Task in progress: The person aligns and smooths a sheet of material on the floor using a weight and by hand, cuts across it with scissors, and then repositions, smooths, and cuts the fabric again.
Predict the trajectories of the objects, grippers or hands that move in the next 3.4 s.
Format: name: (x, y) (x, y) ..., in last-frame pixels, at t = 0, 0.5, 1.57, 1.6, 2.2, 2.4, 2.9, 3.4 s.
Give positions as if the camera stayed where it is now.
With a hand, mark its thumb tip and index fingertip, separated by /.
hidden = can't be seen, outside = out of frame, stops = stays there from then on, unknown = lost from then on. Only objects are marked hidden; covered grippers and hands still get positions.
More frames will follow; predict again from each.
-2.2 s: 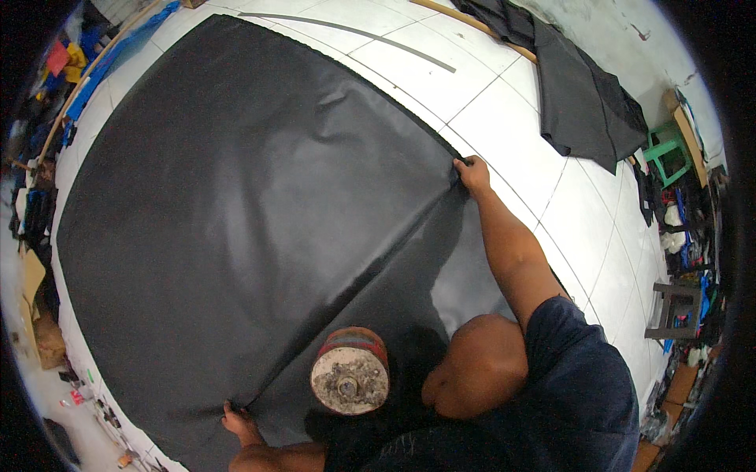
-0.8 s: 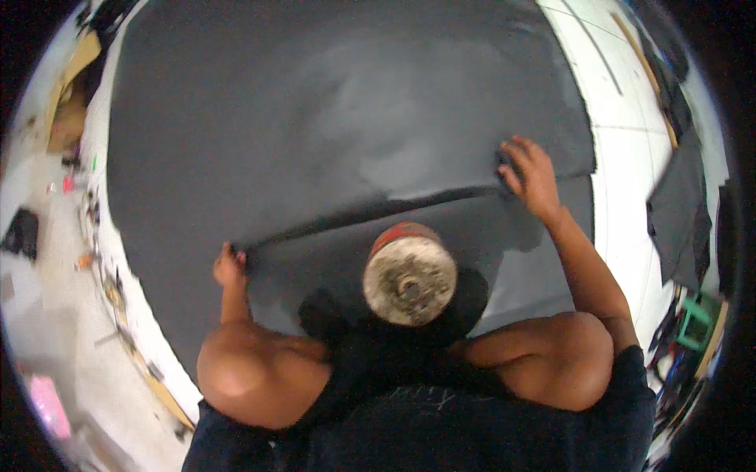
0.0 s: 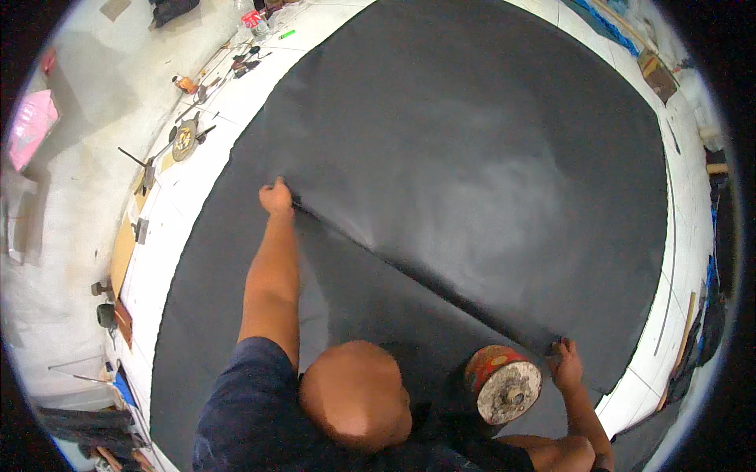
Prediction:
large black sheet of material: (431, 206) (426, 206) (454, 207) (456, 212) (478, 234) stops
red can weight: (503, 385) (503, 385) (503, 385) (503, 385) (501, 389) (509, 384) (538, 343) (539, 352)
left hand: (277, 179)/(266, 184) (258, 160)/(234, 154) (388, 260)/(394, 232) (394, 270)/(403, 242) (393, 266)/(411, 239) (377, 260)/(402, 236) (349, 283)/(370, 255) (523, 370)/(511, 334)
right hand: (551, 361)/(557, 344) (550, 367)/(557, 349) (542, 366)/(557, 346) (542, 365)/(558, 346) (492, 413)/(508, 397) (500, 394)/(517, 387) (528, 350)/(543, 348) (520, 441)/(531, 417)

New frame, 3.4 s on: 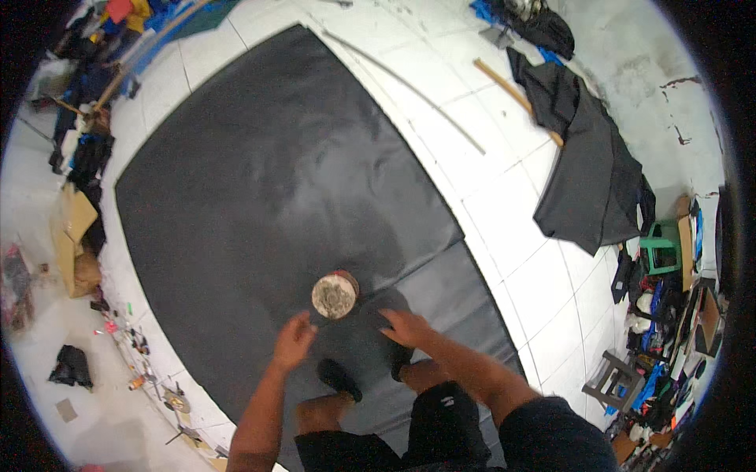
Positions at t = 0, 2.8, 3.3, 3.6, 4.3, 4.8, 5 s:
large black sheet of material: (301, 230) (301, 230) (301, 230) (283, 63) (276, 65) (270, 78) (274, 87)
right hand: (380, 333)/(379, 314) outside outside (279, 31)/(283, 35) (284, 28)/(283, 29) (279, 30)/(278, 29) (278, 35)/(279, 34)

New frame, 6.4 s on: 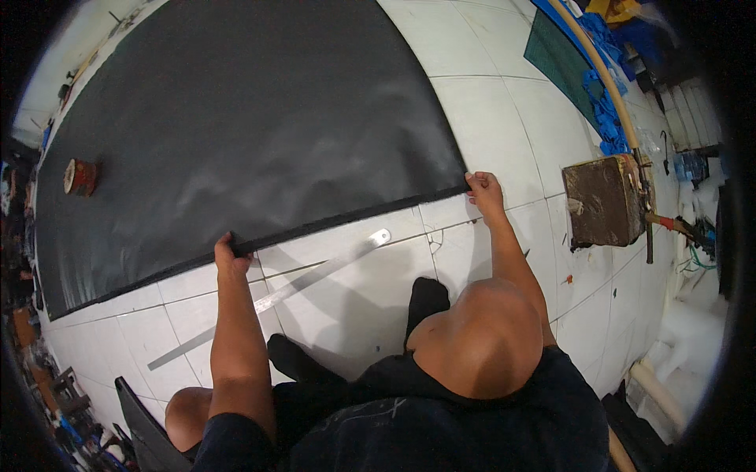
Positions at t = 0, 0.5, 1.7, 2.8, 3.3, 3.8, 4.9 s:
large black sheet of material: (242, 124) (266, 128) (289, 127) (260, 95) (253, 109) (272, 113) (271, 91)
black scissors: hidden (509, 280) (442, 239) (433, 216) (417, 200) (427, 182) (415, 119)
left hand: (226, 232)/(233, 229) (383, 220)/(379, 194) (401, 224)/(407, 203) (400, 235)/(407, 206) (396, 234)/(401, 206) (401, 233)/(406, 208) (418, 242)/(412, 207)
right hand: (467, 175)/(474, 178) (474, 300)/(492, 297) (429, 273)/(436, 278) (416, 242)/(425, 253) (406, 229)/(412, 244) (410, 211)/(420, 229) (393, 148)/(404, 168)

